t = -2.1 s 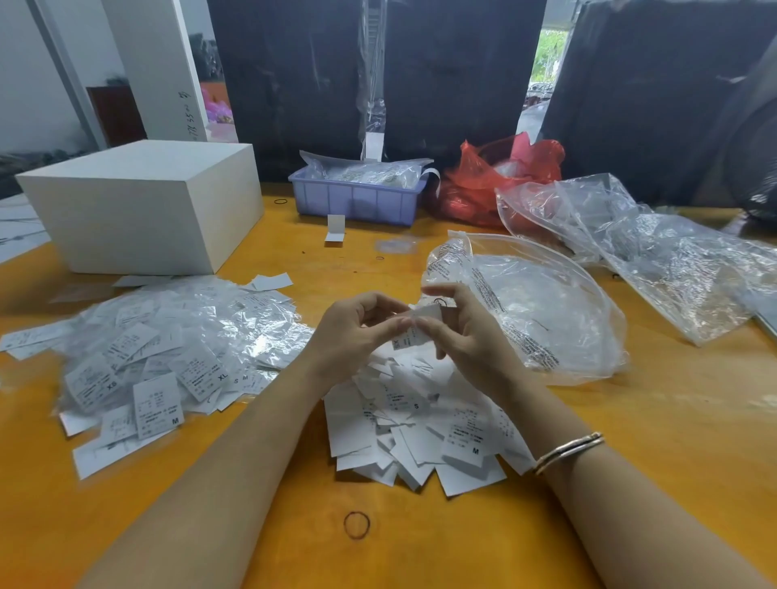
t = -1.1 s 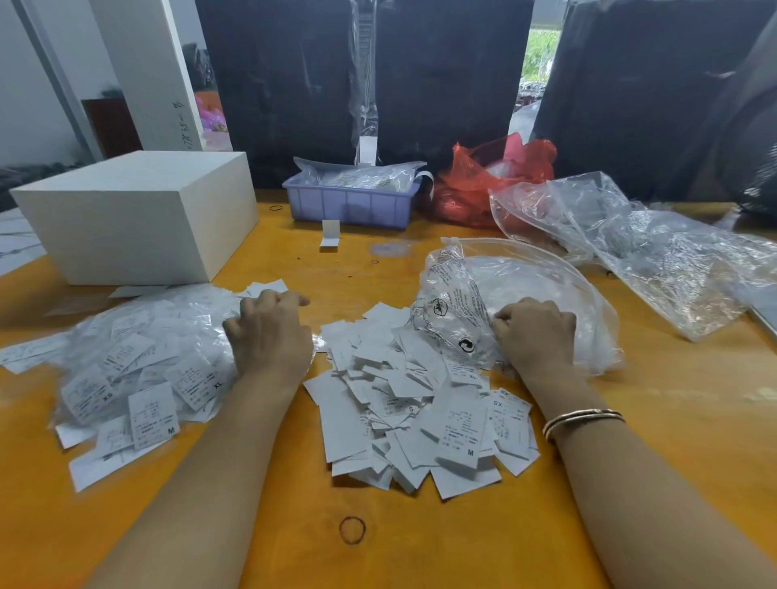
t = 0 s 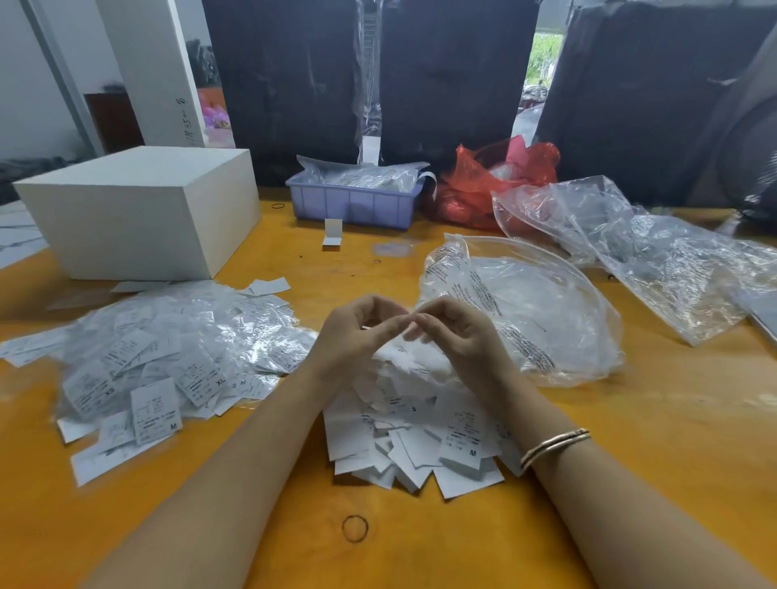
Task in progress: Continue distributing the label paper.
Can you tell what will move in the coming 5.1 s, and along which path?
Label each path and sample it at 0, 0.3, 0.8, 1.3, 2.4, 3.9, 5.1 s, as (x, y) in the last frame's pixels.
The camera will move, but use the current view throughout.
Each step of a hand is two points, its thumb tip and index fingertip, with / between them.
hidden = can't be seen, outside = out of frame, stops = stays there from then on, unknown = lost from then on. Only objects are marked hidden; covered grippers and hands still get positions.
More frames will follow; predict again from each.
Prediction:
white printed paper label: hidden (414, 367) (416, 325) (440, 301) (421, 318) (413, 320) (448, 296)
small clear plastic bag: (408, 318) (383, 315) (382, 312) (390, 319) stops
left hand: (415, 316)/(410, 311) (382, 304)/(379, 298) (382, 301)/(382, 296) (401, 315)/(394, 313) (404, 322)/(404, 312) (420, 323)/(420, 299) (409, 323)/(402, 315)
right hand: (413, 317)/(410, 317) (406, 356)/(426, 351) (437, 322)/(435, 327) (456, 301)/(462, 282) (436, 313)/(418, 296) (418, 322)/(410, 331) (441, 292)/(440, 287)

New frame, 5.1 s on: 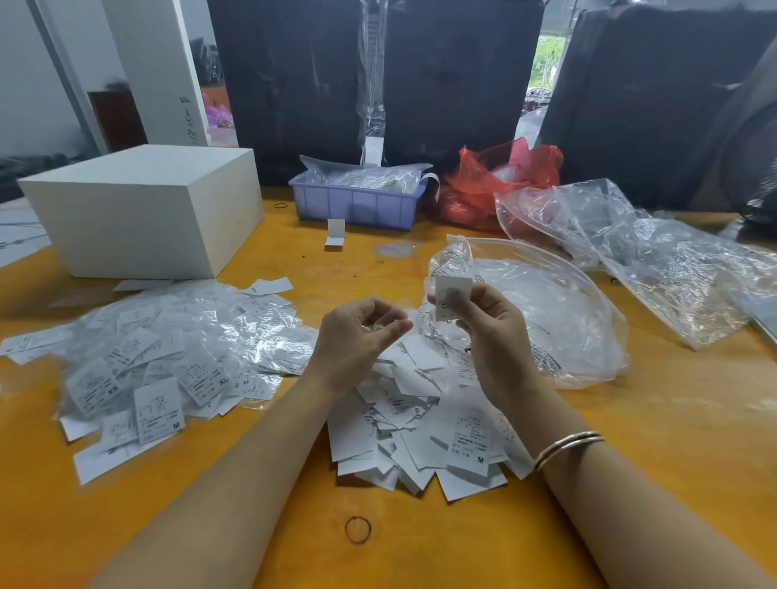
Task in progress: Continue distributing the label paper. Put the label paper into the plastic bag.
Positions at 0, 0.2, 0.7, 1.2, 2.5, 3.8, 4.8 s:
small clear plastic bag: (398, 322) (401, 322) (404, 323) (407, 323) (303, 314) hidden hidden
small clear plastic bag: hidden hidden hidden hidden hidden (521, 310) (374, 301)
left hand: (413, 324)/(406, 316) (415, 326)/(409, 320) (422, 328)/(416, 320) (423, 331)/(420, 321) (311, 302)/(303, 290) (408, 338)/(417, 328) (375, 285)/(375, 285)
right hand: (445, 294)/(444, 289) (444, 296)/(462, 288) (438, 294)/(460, 280) (440, 295)/(465, 283) (515, 325)/(515, 310) (514, 296)/(516, 295) (396, 375)/(396, 367)

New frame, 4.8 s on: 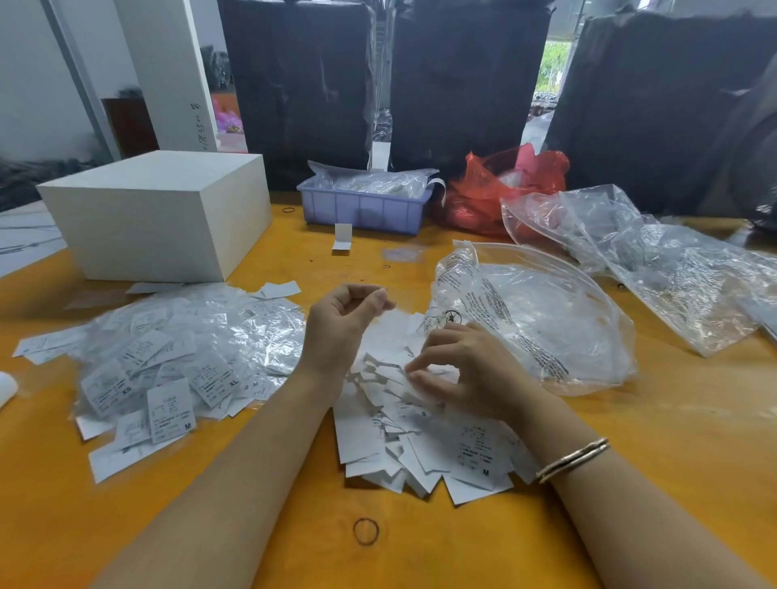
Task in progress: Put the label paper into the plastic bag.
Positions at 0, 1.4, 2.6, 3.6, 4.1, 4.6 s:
white printed paper label: (413, 373) (421, 329) (455, 305) (439, 337) (420, 325) (374, 333)
small clear plastic bag: (382, 305) (404, 326) (393, 316) (401, 327) (411, 326) (373, 333)
left hand: (383, 290)/(383, 290) (418, 323)/(412, 282) (406, 309)/(403, 290) (411, 321)/(407, 299) (414, 329)/(403, 298) (380, 313)/(384, 291)
right hand: (403, 379)/(403, 371) (419, 322)/(417, 329) (461, 294)/(462, 282) (441, 327)/(440, 301) (445, 316)/(441, 316) (488, 286)/(481, 276)

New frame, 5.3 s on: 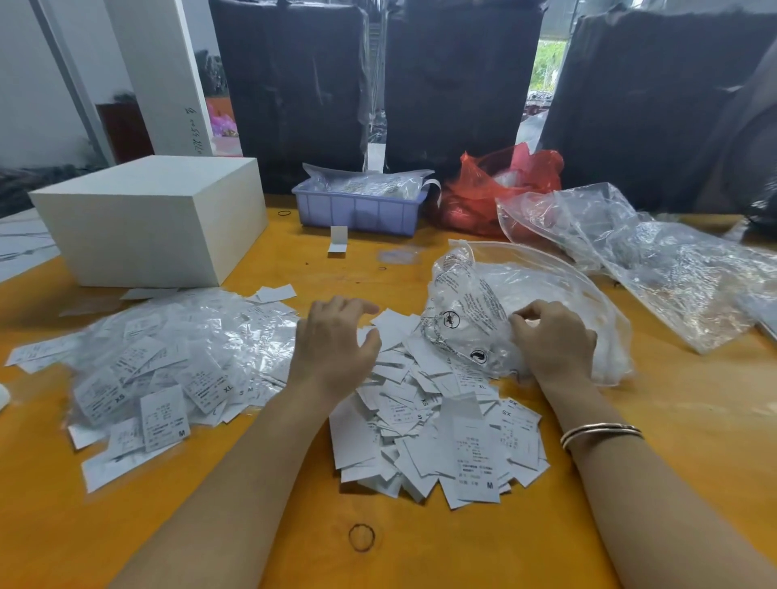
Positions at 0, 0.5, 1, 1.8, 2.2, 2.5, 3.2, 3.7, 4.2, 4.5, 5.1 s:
white printed paper label: hidden hidden hidden (422, 351) (451, 300) (444, 291) (437, 294) (422, 316) (391, 334) (339, 332) hidden
small clear plastic bag: hidden (527, 305) (419, 329) (382, 307) (389, 312) (399, 321) (389, 313) (391, 316) (391, 333) (337, 331) hidden
left hand: (375, 324)/(375, 302) (402, 337)/(413, 321) (423, 324)/(426, 320) (380, 297)/(377, 293) (401, 312)/(393, 295) (413, 327)/(409, 305) (399, 315)/(390, 295) (398, 312)/(394, 299) (399, 313)/(400, 311) (342, 299)/(339, 295) (384, 325)/(387, 316)
right hand: (518, 313)/(518, 314) (515, 298)/(521, 302) (423, 336)/(424, 288) (431, 344)/(432, 348) (469, 306)/(470, 299) (461, 297)/(467, 291) (458, 299)/(464, 293) (444, 316)/(448, 311) (405, 341)/(396, 327) (520, 305)/(515, 290) (518, 314)/(513, 310)

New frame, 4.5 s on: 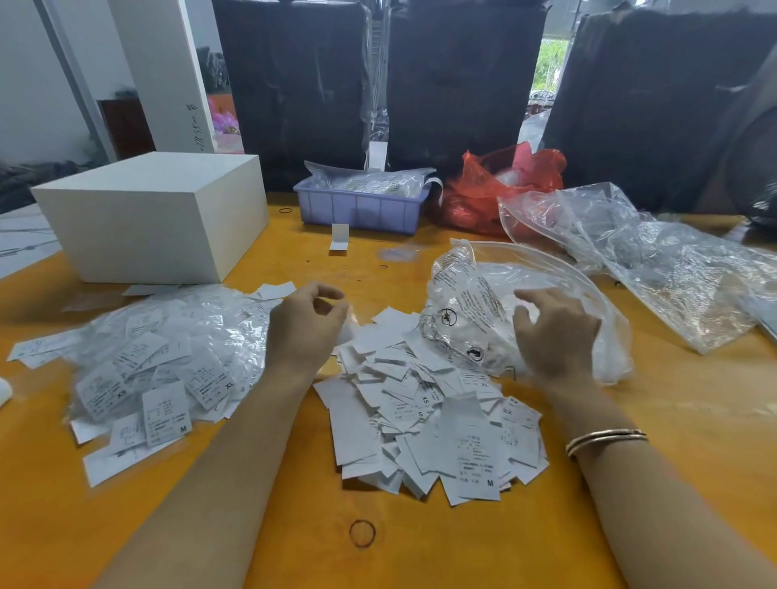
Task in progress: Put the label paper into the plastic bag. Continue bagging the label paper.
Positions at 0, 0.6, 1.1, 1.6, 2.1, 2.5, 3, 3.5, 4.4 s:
white printed paper label: hidden hidden hidden hidden (434, 340) (435, 310) (445, 309) (460, 299) (429, 339)
small clear plastic bag: hidden hidden (523, 315) (420, 319) (399, 299) (402, 322) stops
left hand: (345, 296)/(342, 292) (386, 323)/(389, 314) (412, 338)/(422, 332) (419, 322)/(417, 319) (388, 298)/(397, 299) (411, 323)/(414, 312) (411, 315)/(403, 313) (406, 312)/(407, 314) (406, 313)/(399, 295)
right hand: (523, 304)/(517, 288) (520, 313)/(515, 308) (517, 311)/(518, 311) (427, 331)/(428, 304) (441, 336)/(429, 327) (445, 309)/(431, 296) (441, 313)/(440, 303) (474, 299)/(474, 283) (428, 325)/(421, 327)

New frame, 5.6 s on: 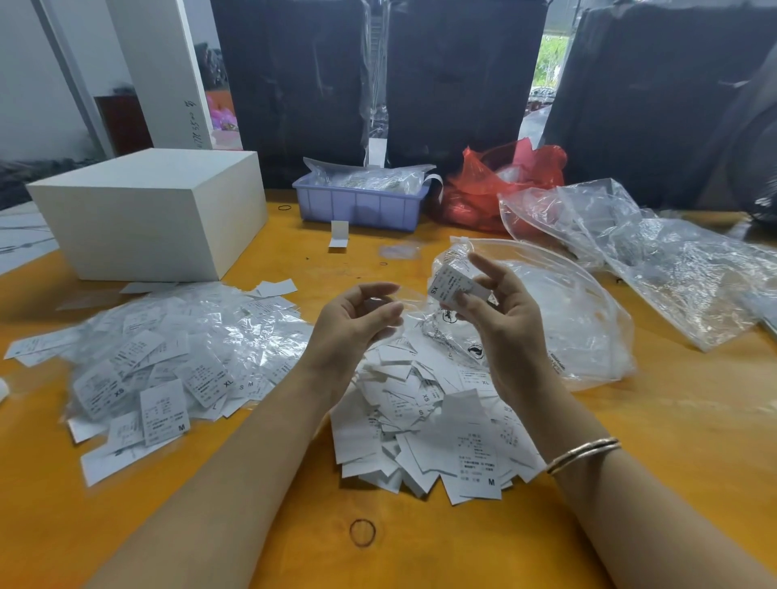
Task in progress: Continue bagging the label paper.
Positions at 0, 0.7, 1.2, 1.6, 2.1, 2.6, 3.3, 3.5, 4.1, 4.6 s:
white printed paper label: (456, 289) (443, 311) (435, 323) (454, 301) (437, 310) (450, 297) (437, 310) (439, 308) (436, 312) (418, 325)
small clear plastic bag: (403, 312) (399, 322) (400, 324) (401, 317) (397, 318) (388, 307) (382, 302) (382, 301) (382, 302) (399, 324)
left hand: (402, 309)/(401, 289) (407, 318)/(400, 293) (412, 316)/(405, 301) (404, 306)/(405, 300) (405, 304)/(407, 302) (408, 315)/(393, 303) (406, 313)/(396, 297) (407, 313)/(397, 296) (407, 315)/(397, 298) (411, 315)/(410, 309)
right hand: (456, 295)/(465, 256) (442, 310)/(440, 284) (433, 323)/(429, 291) (453, 301)/(454, 275) (433, 311)/(433, 287) (449, 301)/(449, 278) (437, 310)/(432, 290) (438, 308)/(435, 287) (437, 310)/(427, 291) (421, 319)/(424, 288)

